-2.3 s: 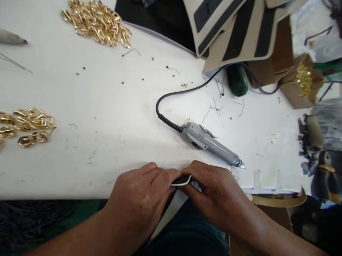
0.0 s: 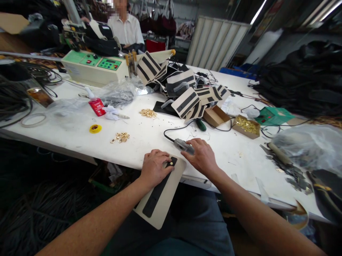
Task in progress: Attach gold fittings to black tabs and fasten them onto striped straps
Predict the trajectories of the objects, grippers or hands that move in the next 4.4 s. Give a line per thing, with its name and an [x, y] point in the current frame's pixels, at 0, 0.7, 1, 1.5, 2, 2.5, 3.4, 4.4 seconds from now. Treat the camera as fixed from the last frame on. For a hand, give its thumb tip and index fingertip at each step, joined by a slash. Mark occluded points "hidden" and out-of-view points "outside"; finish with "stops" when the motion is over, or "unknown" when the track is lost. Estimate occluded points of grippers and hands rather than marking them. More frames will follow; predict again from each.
gray electric screwdriver: [190, 149] [198, 136] [190, 137] [186, 139] [187, 139] [187, 143] stops
right hand: [184, 152]/[185, 146] [189, 129]/[187, 131] [171, 139]/[175, 147] [167, 142]/[172, 148] [166, 144]/[171, 150] [166, 147]/[171, 152] [169, 144]/[174, 151] [171, 145]/[174, 152]

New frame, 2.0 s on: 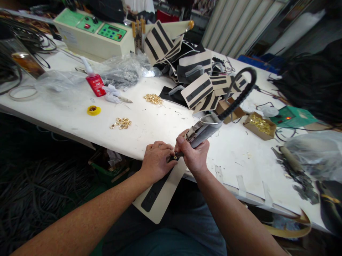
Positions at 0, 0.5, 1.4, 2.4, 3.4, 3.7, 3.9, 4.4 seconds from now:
beige and black striped panel: [160, 189] [160, 189] [160, 189] [160, 189] [161, 189] [163, 186] [163, 186] [166, 184]
gray electric screwdriver: [199, 133] [199, 138] [203, 137] [202, 138] [195, 139] [203, 123] [199, 137] [202, 143]
left hand: [176, 162]/[174, 157] [176, 161]/[175, 156] [175, 161]/[174, 156] [176, 161]/[175, 156] [176, 161]/[169, 150] [177, 162]/[167, 144] [177, 162]/[166, 144] [175, 161]/[166, 153]
right hand: [176, 137]/[180, 144] [175, 141]/[180, 146] [180, 138]/[183, 145] [180, 138]/[183, 146] [179, 146]/[184, 150] [193, 134]/[197, 137] [199, 140]/[201, 136] [182, 161]/[184, 152]

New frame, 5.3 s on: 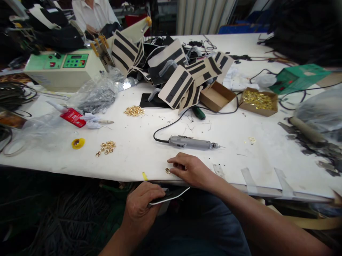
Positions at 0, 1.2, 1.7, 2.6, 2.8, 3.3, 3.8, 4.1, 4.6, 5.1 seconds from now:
beige and black striped panel: [170, 195] outside outside outside outside outside outside outside outside outside
gold ring fitting: [168, 171] outside outside outside outside outside outside outside outside outside
left hand: [162, 195]/[166, 196] outside outside outside outside outside outside outside outside outside
right hand: [172, 168]/[168, 164] outside outside outside outside outside outside outside outside outside

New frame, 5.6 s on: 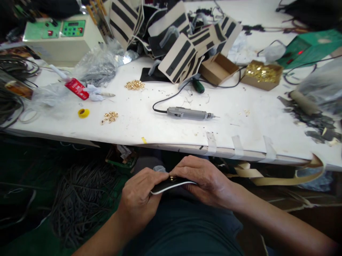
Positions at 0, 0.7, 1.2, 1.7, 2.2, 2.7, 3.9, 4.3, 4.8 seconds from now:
beige and black striped panel: [170, 185] [155, 159] [155, 159] [157, 157] [158, 157] [159, 159] [157, 153] [157, 156] [157, 156]
left hand: [163, 181]/[172, 177] [158, 132]/[155, 119] [159, 133]/[162, 126] stops
right hand: [182, 180]/[169, 180] [165, 130]/[170, 133] [163, 129]/[167, 131] [165, 129]/[166, 121] [163, 129]/[163, 127] [164, 129]/[164, 131] [167, 128]/[166, 130] stops

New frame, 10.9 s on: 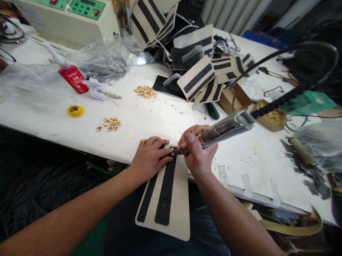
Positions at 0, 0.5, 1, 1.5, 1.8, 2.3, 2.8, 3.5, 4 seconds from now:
beige and black striped panel: [166, 191] [165, 192] [165, 192] [165, 193] [165, 193] [166, 192] [164, 189] [178, 200] [180, 205]
gray electric screwdriver: [216, 132] [224, 141] [225, 135] [224, 134] [224, 132] [224, 130] [225, 136] [220, 145] [228, 150]
gold ring fitting: [173, 154] [174, 153] [174, 153] [174, 153] [174, 154] [174, 153] [175, 158] [176, 168] hidden
left hand: [172, 158]/[173, 151] [171, 157]/[174, 150] [172, 157]/[174, 150] [172, 157]/[174, 150] [172, 157]/[174, 150] [172, 157]/[174, 150] [173, 159]/[176, 150] [172, 168]/[171, 164] [174, 182]/[174, 185]
right hand: [187, 134]/[191, 141] [192, 140]/[197, 145] [199, 134]/[201, 141] [211, 130]/[207, 137] [209, 129]/[206, 137] [195, 132]/[197, 139] [197, 137]/[193, 143] [209, 145]/[214, 134] [197, 157]/[196, 153]

